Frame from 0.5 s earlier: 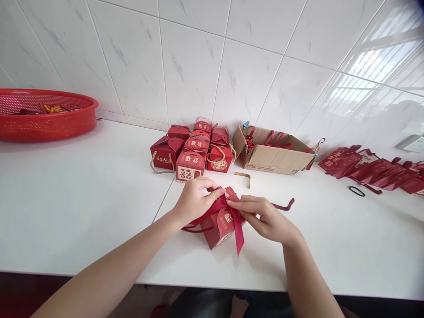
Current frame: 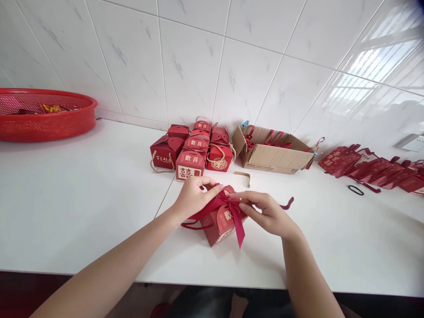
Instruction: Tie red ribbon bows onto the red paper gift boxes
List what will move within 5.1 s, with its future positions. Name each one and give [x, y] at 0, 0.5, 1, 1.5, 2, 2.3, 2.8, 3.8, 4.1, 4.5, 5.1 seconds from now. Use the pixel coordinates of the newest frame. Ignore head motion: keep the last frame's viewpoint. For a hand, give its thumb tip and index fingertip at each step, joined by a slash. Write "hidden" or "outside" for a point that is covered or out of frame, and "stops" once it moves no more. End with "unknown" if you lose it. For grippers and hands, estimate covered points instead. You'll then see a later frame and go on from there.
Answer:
red gift box with double-happiness label: [221, 220] [225, 221] [225, 222] [229, 222] [227, 221] [227, 222] [225, 225] stops
red satin ribbon: [224, 200] [234, 203] [235, 206] [234, 207] [231, 204] [230, 203] [226, 207] [231, 209] stops
left hand: [224, 186]/[223, 192] [232, 199]/[232, 198] [233, 205]/[234, 206] [231, 208]/[231, 208] [222, 183]/[219, 188] [226, 190]/[219, 196] [227, 189]/[221, 199] [224, 185]/[210, 198] [224, 188]/[218, 199] [227, 190]/[228, 190] [227, 189]/[226, 178]
right hand: [242, 205]/[228, 199] [247, 191]/[246, 199] [244, 197]/[251, 209] [246, 194]/[256, 204] [259, 181]/[252, 195] [239, 203]/[237, 197] [229, 209]/[232, 213] [248, 197]/[259, 211] [246, 203]/[256, 213] [245, 199]/[255, 211] [237, 197]/[237, 194]

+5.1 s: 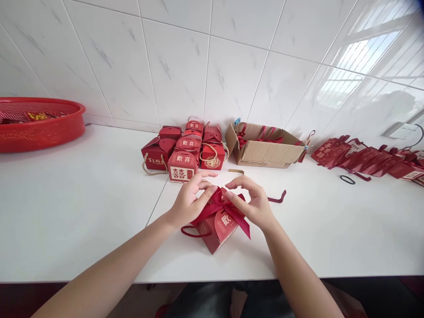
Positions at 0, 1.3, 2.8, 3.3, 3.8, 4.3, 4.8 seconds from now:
left hand: [217, 186]/[216, 176] [210, 195]/[214, 192] [209, 192]/[210, 190] [209, 193]/[213, 192] [210, 191]/[216, 189] [211, 191]/[211, 183] [208, 190]/[204, 179]
right hand: [227, 194]/[227, 191] [221, 196]/[218, 196] [236, 185]/[234, 186] [239, 204]/[236, 195] [236, 207]/[237, 203] [221, 196]/[245, 204] [220, 198]/[243, 207]

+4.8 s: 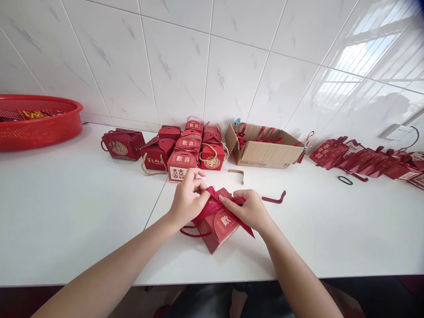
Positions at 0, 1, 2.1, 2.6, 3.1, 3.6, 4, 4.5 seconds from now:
red gift box with double-happiness label: [218, 223] [220, 223] [220, 222] [222, 221] [236, 233] [331, 229] [326, 188] [335, 170]
red satin ribbon: [218, 202] [230, 203] [223, 204] [225, 202] [236, 222] [337, 214] [334, 181] [339, 163]
left hand: [209, 191]/[204, 179] [230, 200]/[227, 201] [206, 176]/[211, 178] [203, 220]/[218, 206] [213, 225]/[223, 201] [213, 217]/[221, 198] [213, 215]/[219, 196] [212, 216]/[221, 200]
right hand: [220, 198]/[243, 208] [240, 178]/[245, 200] [252, 173]/[243, 183] [216, 252]/[238, 213] [222, 246]/[252, 218] [309, 237]/[338, 237] [300, 225]/[318, 218] [295, 219]/[299, 215]

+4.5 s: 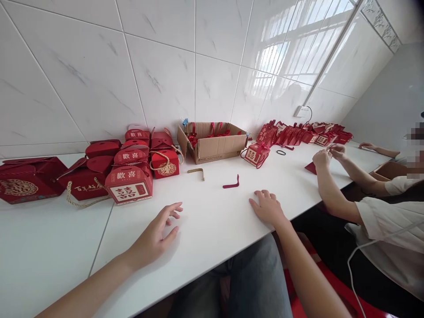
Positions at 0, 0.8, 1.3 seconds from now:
left hand: [175, 226]/[181, 206] [171, 223]/[176, 202] [148, 194]/[102, 179]
right hand: [251, 198]/[255, 192] [246, 166]/[252, 163] [244, 170]/[248, 169]

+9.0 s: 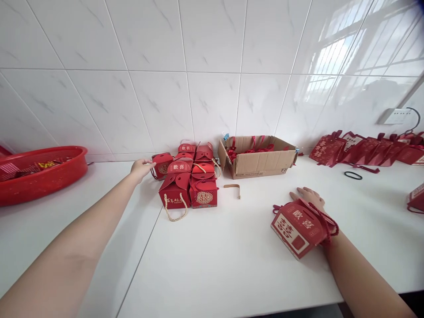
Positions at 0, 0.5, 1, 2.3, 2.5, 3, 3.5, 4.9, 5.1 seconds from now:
red gift box with double-happiness label: [300, 228] [300, 228] [300, 228] [300, 228] [300, 228] [254, 218] [240, 218] [239, 213] [236, 214]
red gift box with round gold emblem and red cord: [162, 165] [130, 177] [184, 249] [228, 184] stops
left hand: [156, 164]/[153, 164] [119, 165]/[115, 176] [171, 220]/[175, 221] [225, 226]/[236, 211] [230, 246]/[238, 223] [246, 264]/[229, 204] [246, 264]/[229, 202] [241, 238]/[225, 195] [238, 233]/[223, 194]

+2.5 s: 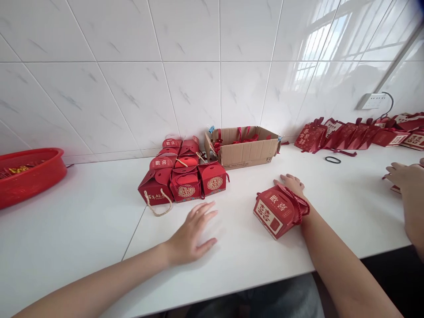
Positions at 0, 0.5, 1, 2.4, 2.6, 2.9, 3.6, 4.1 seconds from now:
red gift box with double-happiness label: [278, 210] [237, 207] [216, 207] [215, 203] [211, 204] [211, 203] [215, 204] [219, 205]
red satin ribbon: hidden hidden hidden hidden [265, 230] [255, 223] [250, 222] [248, 222]
left hand: [212, 235]/[218, 213] [224, 249]/[207, 195] [225, 249]/[209, 193] [221, 226]/[206, 187] [217, 222]/[204, 187] [211, 219]/[212, 197] [213, 227]/[219, 209] [219, 243]/[224, 239]
right hand: [276, 180]/[279, 181] [248, 182]/[249, 172] [235, 149]/[239, 142] unknown

